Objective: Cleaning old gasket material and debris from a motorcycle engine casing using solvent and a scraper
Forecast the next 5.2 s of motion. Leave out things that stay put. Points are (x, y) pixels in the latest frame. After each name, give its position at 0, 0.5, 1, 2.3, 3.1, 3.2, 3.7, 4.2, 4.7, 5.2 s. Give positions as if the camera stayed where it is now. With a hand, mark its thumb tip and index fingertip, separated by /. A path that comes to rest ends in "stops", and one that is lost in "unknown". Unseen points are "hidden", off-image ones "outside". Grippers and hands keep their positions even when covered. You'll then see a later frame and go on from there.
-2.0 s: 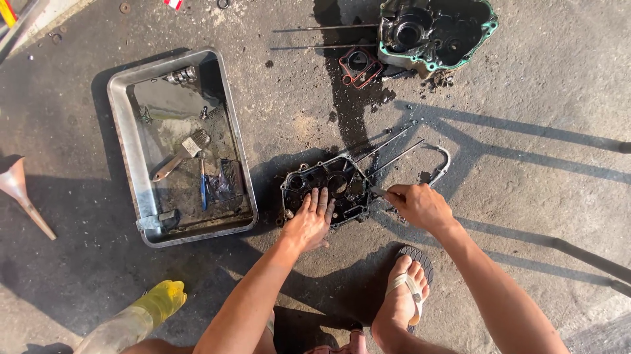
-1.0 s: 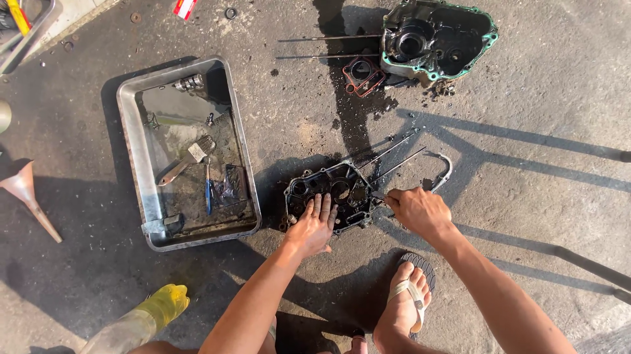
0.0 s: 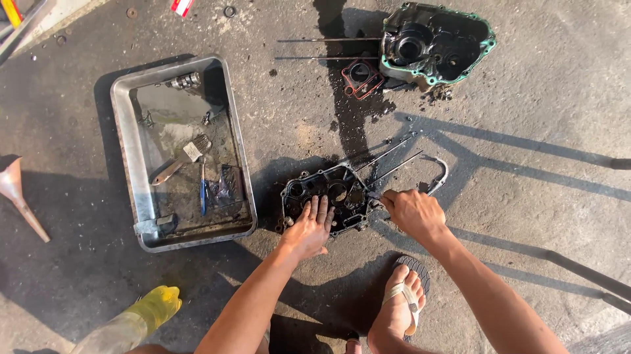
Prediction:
dark metal crankcase half with long studs: (324, 200) (325, 197) (326, 198) (322, 182) stops
red-handled utility knife: (392, 202) (391, 196) (394, 199) (420, 218) (388, 201) (393, 202) (388, 192) (396, 194) (391, 200) (391, 193)
left hand: (327, 249)/(332, 208) (329, 248)/(334, 207) (327, 247)/(332, 207) (309, 230)/(330, 181) (352, 230)/(337, 181) stops
right hand: (387, 199)/(390, 205) (386, 196)/(393, 203) (389, 196)/(393, 201) (406, 225)/(414, 212) (380, 206)/(382, 203) (379, 207)/(381, 206) (378, 194)/(380, 195) (387, 198)/(390, 196) (381, 200)/(385, 200) (381, 193)/(386, 193)

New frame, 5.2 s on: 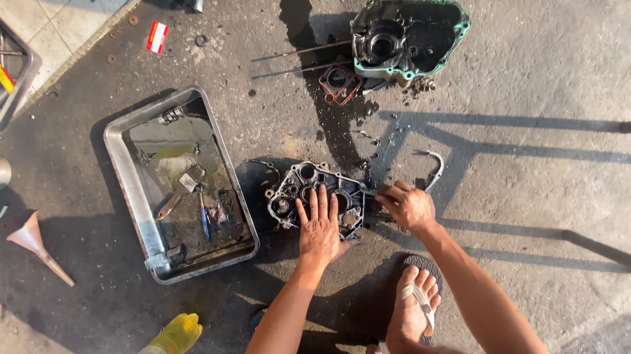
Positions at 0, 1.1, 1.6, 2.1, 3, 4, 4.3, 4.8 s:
red-handled utility knife: (387, 197) (397, 175) (401, 202) (401, 193) (387, 194) (459, 181) (459, 181) (458, 173)
left hand: (356, 244)/(333, 196) (357, 243)/(333, 197) (359, 239)/(333, 194) (361, 237)/(332, 195) (357, 239)/(333, 194) (294, 219)/(288, 220) (215, 203)/(211, 195) (300, 99)/(303, 57)
right hand: (378, 198)/(383, 197) (373, 180)/(379, 177) (381, 200)/(386, 200) (382, 193)/(384, 197) (382, 191)/(387, 191) (378, 226)/(382, 203) (432, 188)/(433, 171) (466, 184)/(468, 170)

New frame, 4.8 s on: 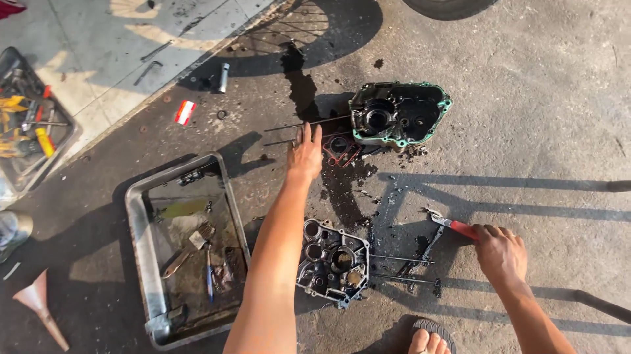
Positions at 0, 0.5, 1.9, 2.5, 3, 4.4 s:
crankcase half with green gasket: (398, 113) (390, 110) outside (509, 302) (497, 289) (514, 303)
red-handled utility knife: (463, 229) (496, 240) outside outside (513, 337) (509, 332)
left hand: (313, 162)/(316, 127) (316, 153)/(314, 138) (434, 341)/(433, 323) (403, 321)/(397, 271) (431, 308)/(408, 247) (432, 321)/(406, 253)
right hand: (473, 240)/(474, 226) (495, 260)/(495, 245) outside/(559, 347) outside/(522, 344) (482, 327)/(480, 322) (477, 316)/(472, 310)

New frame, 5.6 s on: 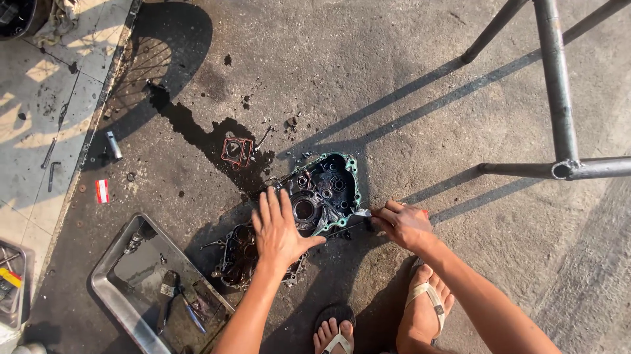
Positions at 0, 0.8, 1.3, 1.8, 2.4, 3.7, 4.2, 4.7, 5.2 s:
red-handled utility knife: (382, 216) (388, 191) (390, 216) (376, 187) (377, 196) (357, 196) (407, 177) (383, 191) (380, 190)
strip of green gasket: hidden hidden hidden hidden hidden hidden (392, 200) (380, 171) (380, 171)
left hand: (323, 239)/(282, 192) (323, 238)/(297, 185) (325, 236)/(298, 186) (319, 241)/(302, 192) stops
right hand: (375, 219)/(375, 216) (377, 195)/(379, 194) (383, 222)/(384, 211) (373, 187)/(374, 185) (372, 195)/(379, 203) (354, 207)/(362, 205) (395, 192)/(413, 180) (384, 199)/(385, 194) (370, 192)/(371, 190)

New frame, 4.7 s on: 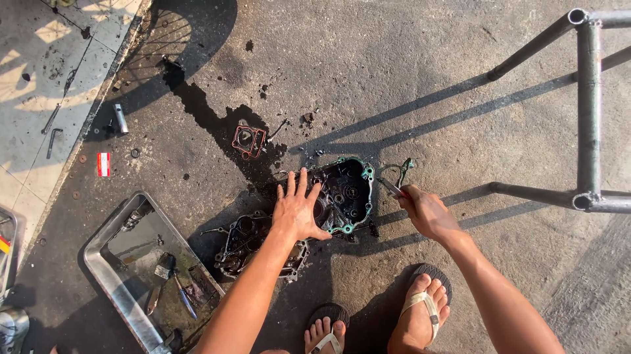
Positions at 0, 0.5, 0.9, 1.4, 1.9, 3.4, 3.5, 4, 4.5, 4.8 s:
red-handled utility knife: (399, 193) (396, 191) (392, 207) (372, 206) (385, 232) (397, 216) (387, 230) (395, 210) (400, 201) (401, 192)
right hand: (400, 200)/(401, 195) (387, 192)/(387, 190) (386, 207)/(387, 210) (373, 212)/(376, 206) (386, 241)/(385, 224) (397, 226)/(398, 218) (388, 238)/(388, 227) (390, 224)/(393, 208) (391, 202)/(391, 200) (401, 197)/(395, 195)

